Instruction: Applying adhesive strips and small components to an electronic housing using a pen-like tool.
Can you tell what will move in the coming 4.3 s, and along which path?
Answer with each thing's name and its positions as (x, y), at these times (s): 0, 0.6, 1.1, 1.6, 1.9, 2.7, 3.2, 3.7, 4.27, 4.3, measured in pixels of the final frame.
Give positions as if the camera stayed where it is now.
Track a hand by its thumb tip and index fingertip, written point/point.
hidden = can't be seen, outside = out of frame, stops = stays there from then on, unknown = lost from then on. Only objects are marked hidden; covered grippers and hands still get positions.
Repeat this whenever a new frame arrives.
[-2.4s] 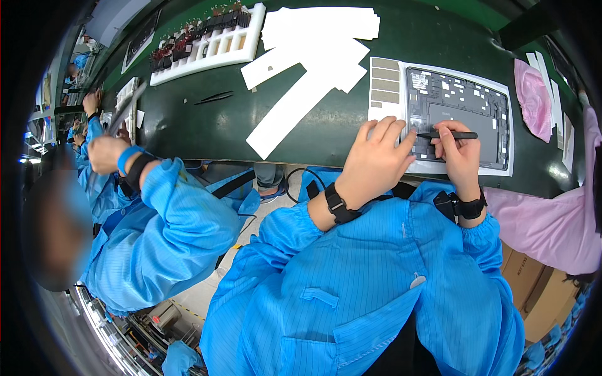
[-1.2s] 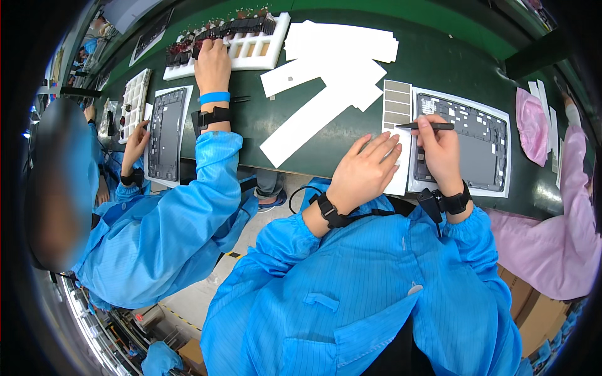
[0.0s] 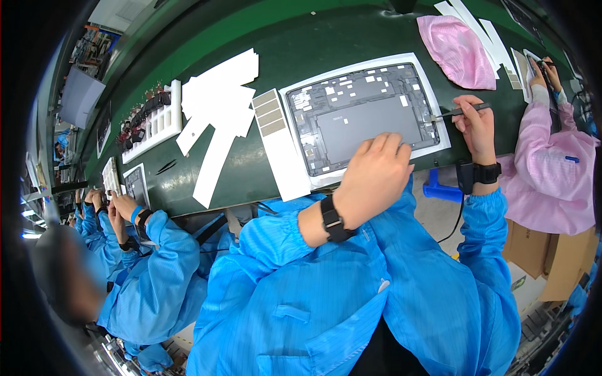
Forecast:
black tweezers: (465, 110) (466, 116) (464, 112) (464, 118) (461, 118) (459, 117) (477, 121) (473, 125) stops
left hand: (405, 170)/(403, 151) (415, 161)/(412, 143) (417, 155)/(417, 136) (417, 157)/(417, 132) (419, 154)/(420, 125) (423, 150)/(427, 119) (432, 120)/(437, 122) (414, 126)/(413, 129) (416, 132)/(417, 137) (413, 132)/(413, 137)
right hand: (462, 101)/(453, 98) (457, 110)/(451, 109) (455, 105)/(449, 102) (456, 111)/(451, 109) (452, 113)/(450, 111) (450, 113)/(447, 110) (477, 111)/(469, 106) (470, 114)/(463, 111) stops

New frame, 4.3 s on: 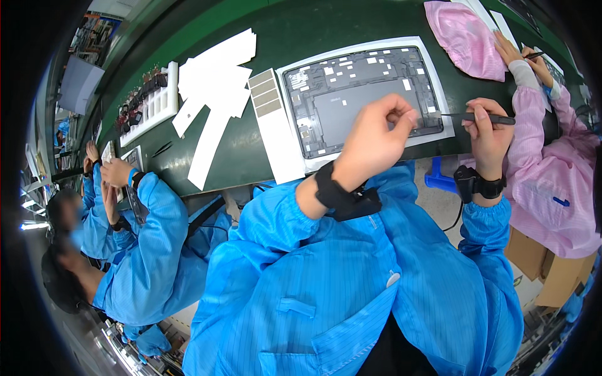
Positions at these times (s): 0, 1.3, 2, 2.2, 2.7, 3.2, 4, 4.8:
black tweezers: (479, 118) (462, 102) (487, 93) (487, 92) (478, 100) (479, 105) (478, 96) (450, 64)
left hand: (416, 117)/(416, 123) (424, 146)/(430, 129) (427, 136)/(429, 119) (420, 80)/(423, 78) (429, 116)/(434, 108) (430, 118)/(435, 109) (429, 103)/(430, 101) (405, 105)/(405, 85)
right hand: (476, 106)/(469, 101) (451, 99)/(448, 96) (491, 84)/(482, 84) (494, 86)/(484, 84) (487, 91)/(474, 90) (488, 95)/(475, 94) (480, 86)/(469, 78) (443, 58)/(437, 56)

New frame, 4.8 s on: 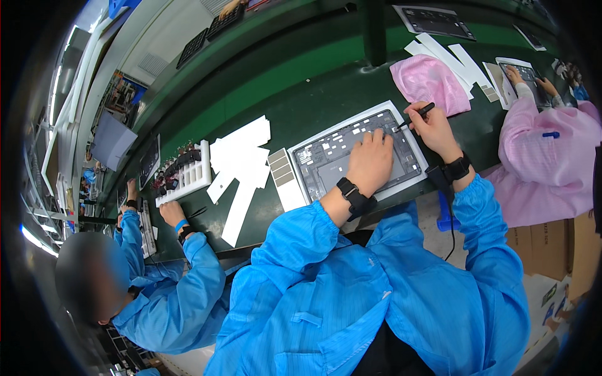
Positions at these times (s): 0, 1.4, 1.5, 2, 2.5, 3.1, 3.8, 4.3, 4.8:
black tweezers: (417, 115) (431, 105) (433, 108) (425, 144) (428, 145) (426, 143) (420, 143) (418, 145) (419, 139)
gray tablet housing on white sheet: (354, 157) (354, 157) (354, 157) (356, 161) (352, 149) (264, 58) (229, 90) stops
gray tablet housing on white sheet: (435, 22) (435, 22) (435, 22) (435, 22) (435, 22) (435, 22) (435, 22) (394, 22) (288, 35)
left hand: (389, 161)/(385, 144) (404, 150)/(396, 145) (398, 146)/(392, 138) (308, 180)/(304, 183) (302, 141)/(310, 147) (219, 63)/(222, 65) (340, 29)/(339, 35) (355, 21)/(353, 23) (260, 36)/(260, 36)
right hand: (410, 112)/(406, 111) (428, 99)/(422, 104) (428, 103)/(420, 106) (420, 141)/(416, 135) (424, 142)/(421, 138) (422, 147)/(422, 145) (417, 153)/(414, 147) (416, 156)/(413, 147) (416, 143)/(412, 138)

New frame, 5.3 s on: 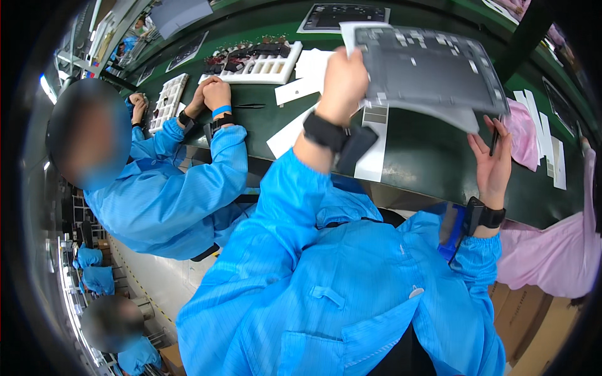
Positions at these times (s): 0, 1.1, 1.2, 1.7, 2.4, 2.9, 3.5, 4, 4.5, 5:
black tweezers: (495, 136) (509, 172) (504, 162) (413, 130) (413, 128) (413, 130) (444, 167) (430, 172) (428, 175) (428, 176)
gray tablet housing on white sheet: (428, 70) (441, 154) stops
small gray adhesive piece: hidden hidden hidden hidden (382, 131) (382, 132) (412, 164) (400, 167) (400, 167) hidden
left hand: (358, 50)/(359, 58) (371, 167)/(377, 146) (372, 166)/(377, 145) (375, 169)/(383, 149) (376, 170)/(383, 149) (376, 170)/(383, 150) (377, 164)/(383, 149) (383, 171)/(390, 156) (384, 171)/(391, 156) (392, 183)/(399, 163)
right hand: (506, 138)/(496, 124) (493, 164)/(501, 149) (493, 158)/(497, 146) (406, 124)/(405, 128) (409, 122)/(405, 127) (408, 122)/(406, 122) (445, 159)/(439, 159) (423, 165)/(421, 164) stops

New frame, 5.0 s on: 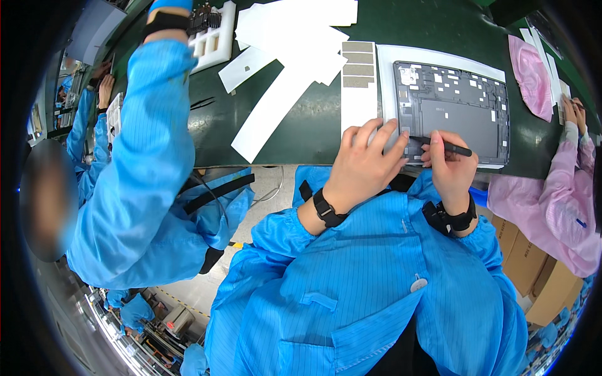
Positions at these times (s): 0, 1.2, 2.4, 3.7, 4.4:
black tweezers: (442, 145) (414, 87) (493, 92) (521, 145) (530, 148)
left hand: (398, 158)/(405, 134) (368, 133)/(371, 108) (370, 132)/(370, 105) (488, 165)/(497, 144) (494, 169)/(499, 143)
right hand: (432, 136)/(430, 134) (406, 80)/(401, 83) (493, 82)/(482, 77) (519, 138)/(517, 138) (534, 142)/(529, 138)

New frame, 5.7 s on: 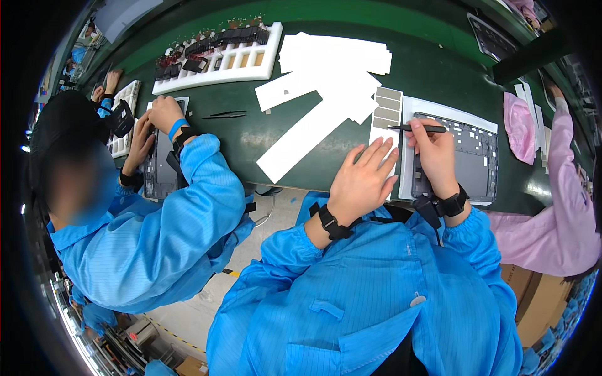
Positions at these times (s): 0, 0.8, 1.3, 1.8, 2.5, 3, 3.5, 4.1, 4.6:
black tweezers: (419, 128) (517, 162) (508, 156) (507, 156) (515, 165) (501, 174) (501, 180) stops
left hand: (392, 177)/(396, 152) (445, 170)/(441, 162) (475, 176)/(482, 163) (480, 170)/(485, 154) (484, 175)/(495, 154) (408, 162)/(391, 169) (419, 150)/(412, 145) (414, 134)/(413, 138) (411, 141)/(408, 143)
right hand: (415, 122)/(410, 122) (518, 155)/(513, 149) (506, 151)/(503, 149) (506, 152)/(503, 149) (515, 159)/(507, 155) (494, 178)/(498, 170) (494, 184)/(497, 176) (486, 185)/(488, 179) (491, 183)/(492, 177)

